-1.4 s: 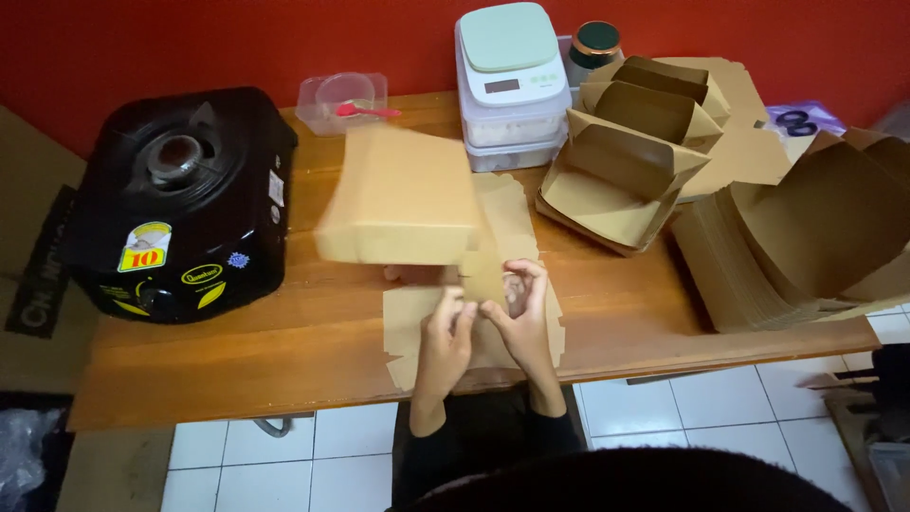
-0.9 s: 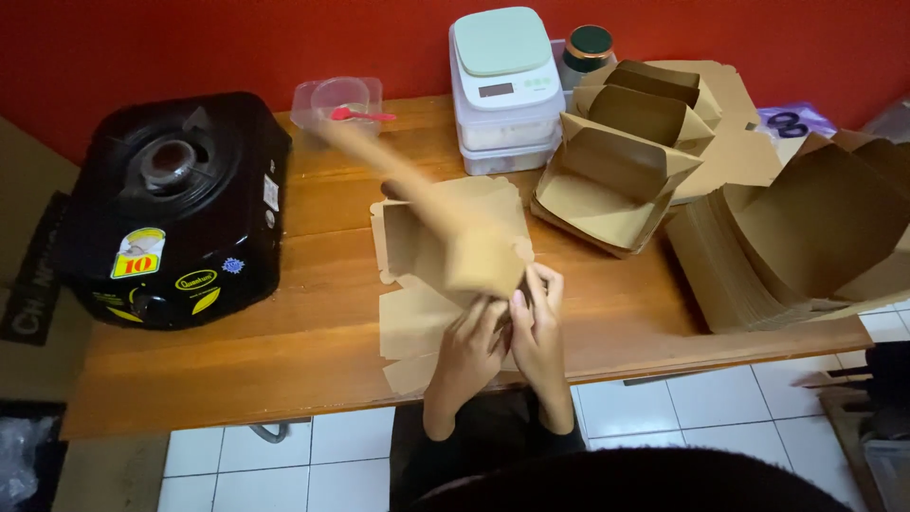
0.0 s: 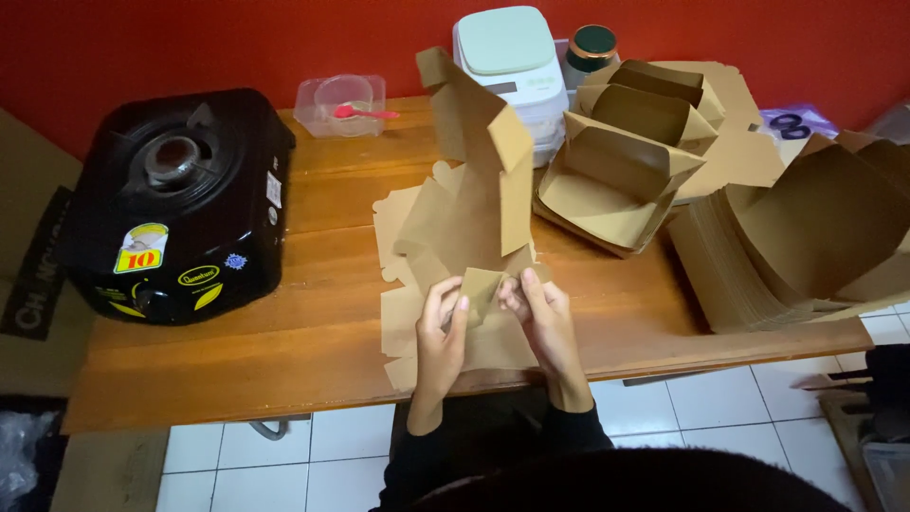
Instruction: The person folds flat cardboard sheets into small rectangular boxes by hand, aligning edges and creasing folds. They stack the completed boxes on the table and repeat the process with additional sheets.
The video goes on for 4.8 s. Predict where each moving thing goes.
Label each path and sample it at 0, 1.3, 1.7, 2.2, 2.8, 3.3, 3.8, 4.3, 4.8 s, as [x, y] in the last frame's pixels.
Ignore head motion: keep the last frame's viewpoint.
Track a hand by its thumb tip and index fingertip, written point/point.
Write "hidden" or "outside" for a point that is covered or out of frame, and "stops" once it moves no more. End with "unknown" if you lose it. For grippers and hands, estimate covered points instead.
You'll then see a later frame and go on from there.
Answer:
brown cardboard box blank with folding flaps: [469, 206] [409, 249] [412, 249] [412, 254] [406, 281] [462, 266] [426, 247] [401, 266] [403, 276]
left hand: [462, 297]/[463, 277] [458, 317]/[434, 289] [454, 322]/[459, 313] [449, 329]/[458, 320] [448, 341]/[452, 328] [487, 357]/[476, 297] [483, 316]/[482, 315] [466, 312]/[479, 302] [450, 316]/[461, 311]
right hand: [527, 271]/[506, 288] [475, 306]/[486, 288] [478, 308]/[491, 289] [475, 299]/[476, 268] [458, 349]/[473, 278] [497, 295]/[549, 260] [478, 294]/[505, 248] [501, 302]/[498, 276] [500, 318]/[486, 282]

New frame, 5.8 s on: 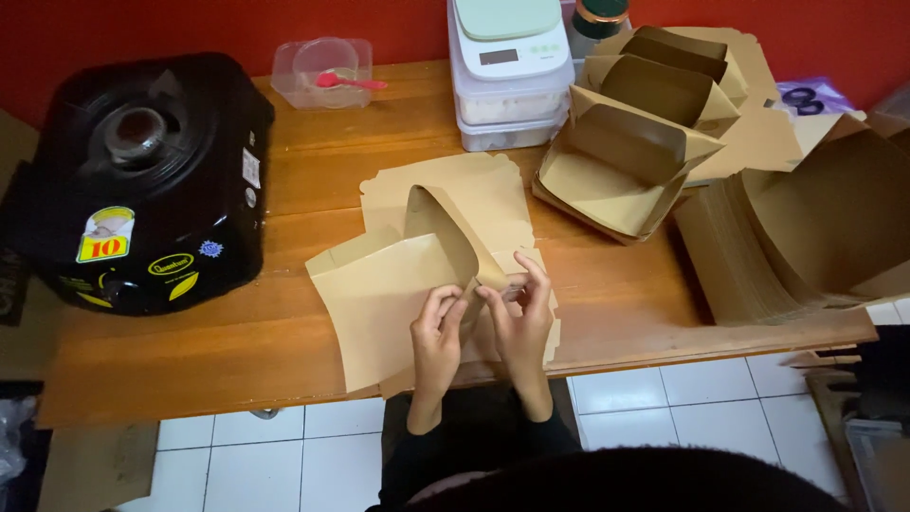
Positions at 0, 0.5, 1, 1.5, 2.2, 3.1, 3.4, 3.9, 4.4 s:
brown cardboard box blank with folding flaps: [409, 292] [410, 291] [409, 286] [408, 283] [412, 280] [413, 276] [413, 273] [418, 278] [421, 277]
left hand: [459, 300]/[462, 296] [453, 299]/[455, 290] [452, 299]/[455, 288] [453, 302]/[456, 295] [450, 309]/[451, 304] [449, 303]/[450, 297] [449, 302]/[438, 283] [450, 316]/[464, 304] [451, 309]/[463, 299]
right hand: [485, 286]/[525, 256] [478, 287]/[515, 267] [475, 286]/[508, 276] [480, 287]/[497, 264] [476, 290]/[482, 271] [470, 295]/[479, 300] [471, 298]/[498, 286] [477, 298]/[482, 287] [477, 301]/[483, 293]

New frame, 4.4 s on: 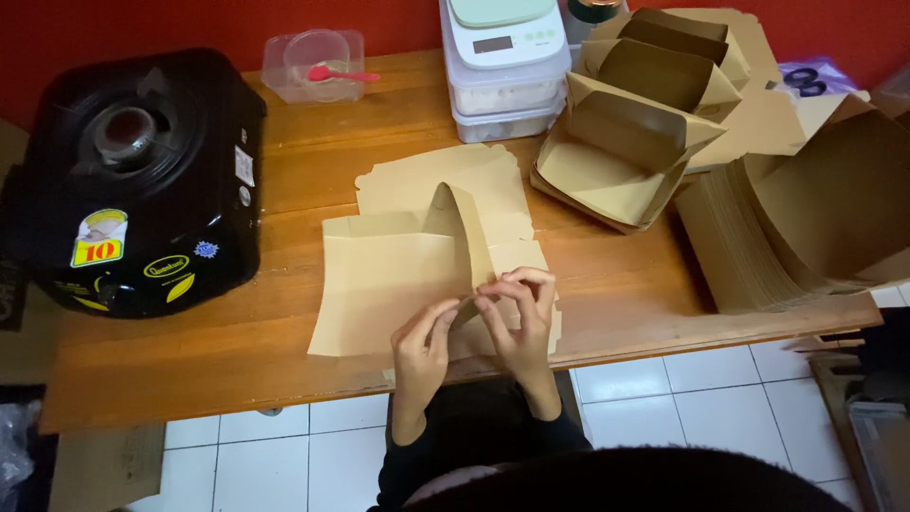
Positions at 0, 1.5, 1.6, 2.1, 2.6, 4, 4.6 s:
brown cardboard box blank with folding flaps: [419, 273] [422, 232] [425, 232] [437, 238] [404, 235] [390, 241] [399, 237]
left hand: [451, 305]/[462, 295] [423, 312]/[414, 307] [426, 315]/[417, 310] [437, 315]/[434, 315] [439, 293]/[439, 263] [442, 278]/[430, 278] [437, 294]/[437, 288]
right hand: [477, 296]/[483, 288] [453, 310]/[468, 309] [453, 308]/[467, 305] [458, 302]/[507, 261] [484, 285]/[486, 311] [457, 283]/[465, 278] [468, 280]/[478, 279]

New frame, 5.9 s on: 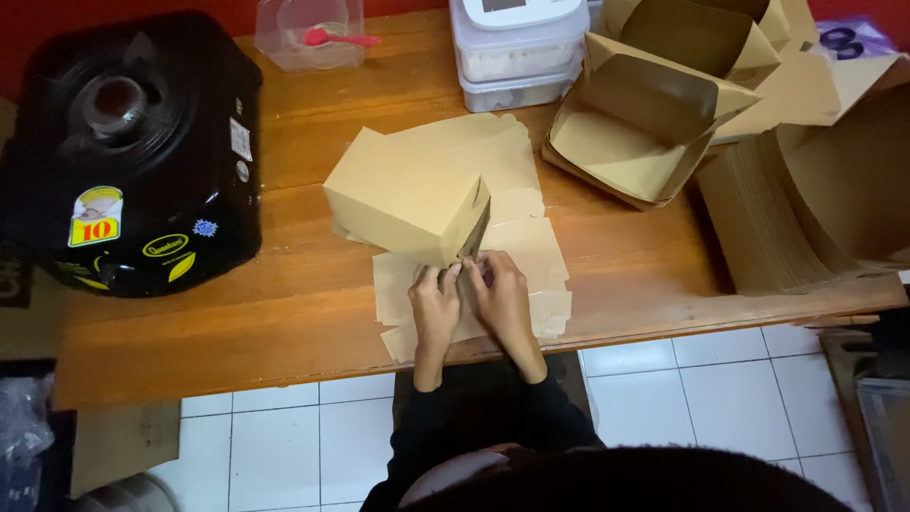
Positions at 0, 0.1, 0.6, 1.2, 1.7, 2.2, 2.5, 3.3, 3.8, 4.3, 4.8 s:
brown cardboard box blank with folding flaps: [409, 196] [408, 202] [408, 203] [412, 197] [418, 189] [433, 188] [452, 192] [454, 189] [454, 187] [454, 192] [414, 245]
left hand: [456, 260]/[451, 263] [452, 265]/[450, 265] [448, 272]/[448, 280] [454, 265]/[452, 266] [453, 265]/[456, 262] [452, 268]/[461, 262] [461, 281]/[458, 273] [445, 277]/[448, 280] [453, 276]/[444, 279] [482, 280]/[476, 285] [443, 340]/[445, 339]
right hand: [467, 263]/[475, 266] [466, 265]/[475, 267] [466, 271]/[474, 268] [464, 273]/[470, 263] [462, 271]/[467, 255] [459, 274]/[460, 260] [469, 275]/[457, 261] [466, 270]/[456, 274] [459, 272]/[458, 272] [482, 271]/[498, 262] [509, 236]/[496, 231]

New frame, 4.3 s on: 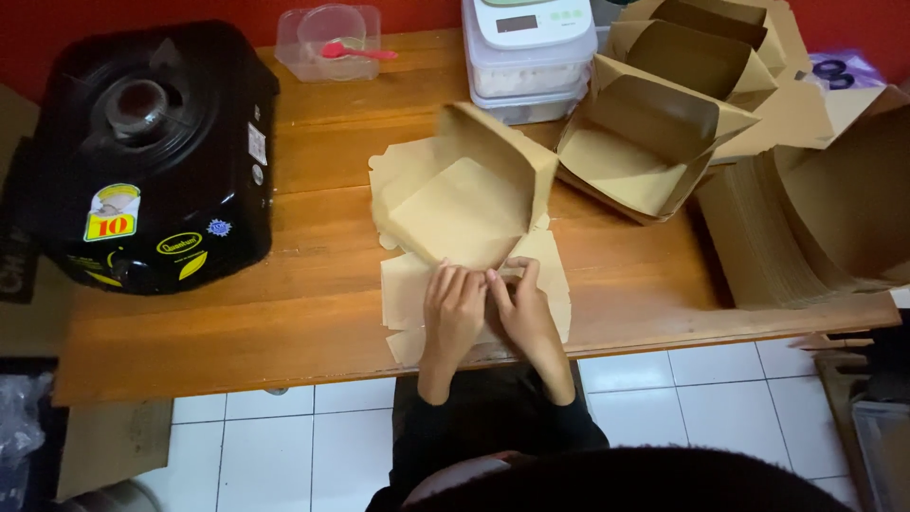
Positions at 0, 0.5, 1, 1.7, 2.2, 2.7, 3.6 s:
brown cardboard box blank with folding flaps: [466, 196] [426, 246] [424, 235] [399, 236] [400, 237] [400, 232] [417, 209]
left hand: [490, 282]/[485, 286] [451, 340]/[453, 339] [439, 326]/[443, 318] [475, 279]/[470, 259] [473, 282]/[477, 267] [466, 293]/[483, 267] [454, 291]/[448, 295]
right hand: [490, 273]/[506, 266] [518, 239]/[504, 235] [496, 260]/[504, 241] [486, 271]/[485, 264] [483, 277]/[482, 269] [485, 277]/[490, 254] [464, 284]/[455, 282]

